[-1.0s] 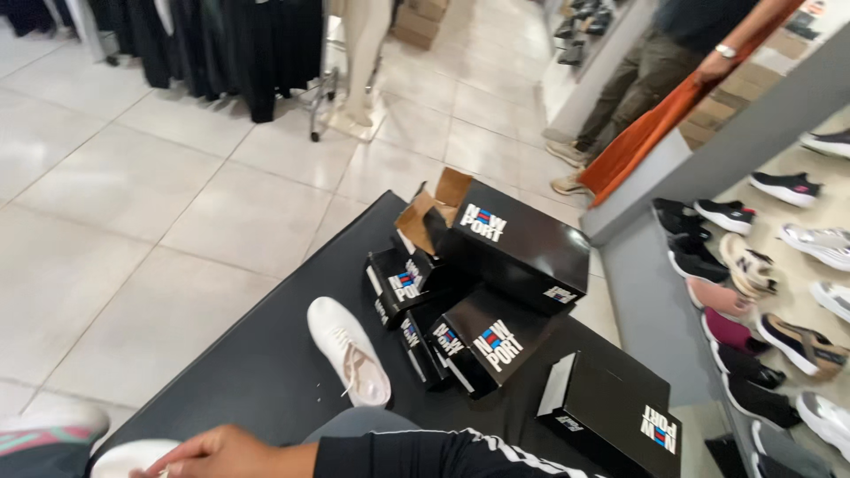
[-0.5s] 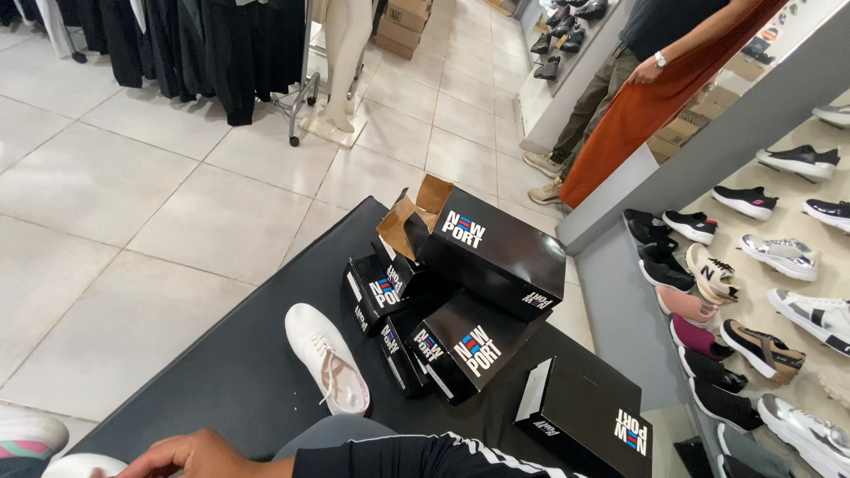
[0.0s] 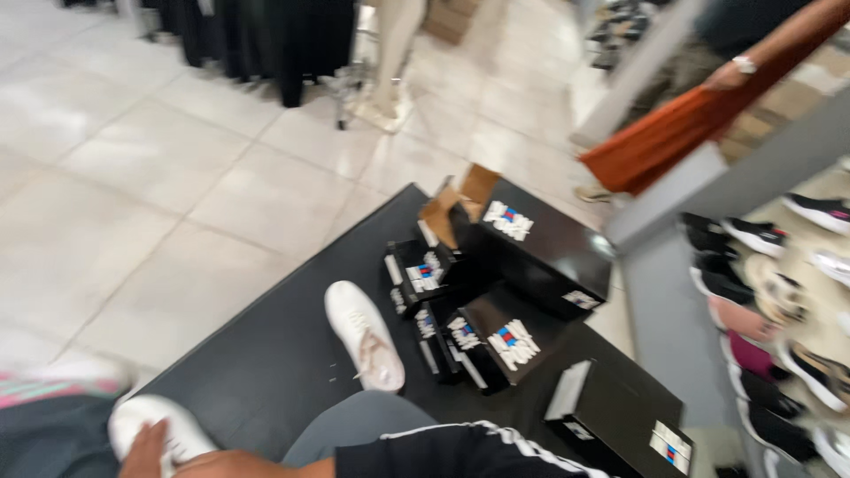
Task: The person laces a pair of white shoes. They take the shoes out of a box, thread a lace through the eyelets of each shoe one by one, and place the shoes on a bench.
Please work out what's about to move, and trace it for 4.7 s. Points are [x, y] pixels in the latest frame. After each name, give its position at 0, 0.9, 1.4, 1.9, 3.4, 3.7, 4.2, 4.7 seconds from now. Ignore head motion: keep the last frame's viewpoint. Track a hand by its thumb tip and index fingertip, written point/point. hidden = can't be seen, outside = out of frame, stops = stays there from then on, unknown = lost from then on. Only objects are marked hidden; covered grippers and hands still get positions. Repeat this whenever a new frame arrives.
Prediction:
white canvas shoe: [166, 445] [187, 451] [190, 453] [186, 455] [189, 451] [187, 450] [186, 442] [176, 440]
white shoelace: hidden hidden [150, 437] [144, 437] [134, 454] [137, 451] [139, 440] [129, 433]
left hand: [211, 472]/[183, 390] [185, 448]/[185, 434] [155, 447]/[167, 426] [145, 433]/[161, 429] [223, 451]/[202, 440] [250, 460]/[205, 464] [207, 436]/[192, 419] [221, 436]/[186, 435]
right hand: outside [173, 444]/[150, 451] [184, 430]/[161, 436] [159, 476]/[159, 459] [192, 426]/[194, 404] [194, 453]/[208, 436] [177, 408]/[197, 417] [152, 439]/[156, 445]

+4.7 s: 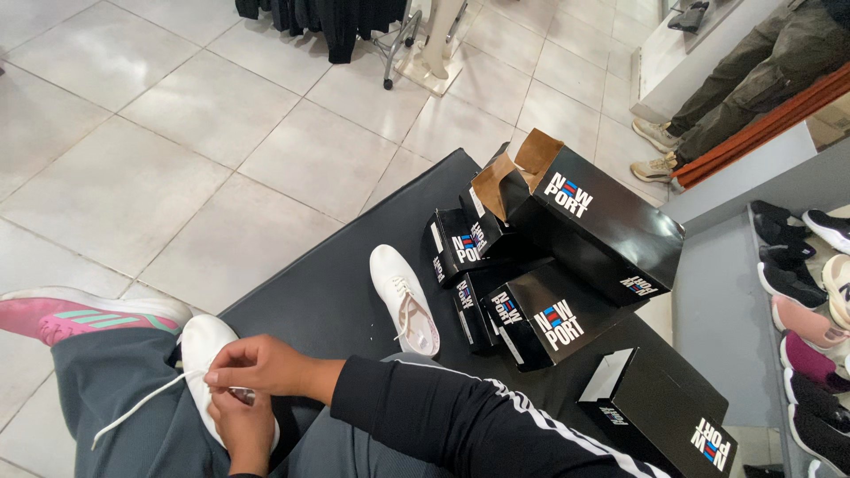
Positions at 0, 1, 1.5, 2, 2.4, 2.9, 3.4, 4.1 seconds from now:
white canvas shoe: [223, 385] [223, 381] [225, 376] [234, 375] [244, 376] [242, 380] [246, 372] [249, 375]
white shoelace: [183, 377] [185, 370] [187, 371] [196, 369] [206, 373] [205, 374] [212, 372] [214, 373]
left hand: [263, 385]/[231, 380] [252, 387]/[229, 359] [247, 385]/[221, 359] [245, 374]/[242, 358] [255, 378]/[254, 358] [268, 374]/[264, 358] [270, 381]/[265, 370] [278, 387]/[278, 373]
right hand: [203, 384]/[207, 389] [231, 350]/[222, 350] [243, 358]/[236, 351] [250, 360]/[251, 360] [259, 363]/[261, 363] [251, 369]/[246, 365] [246, 381]/[241, 371] [249, 390]/[245, 379]

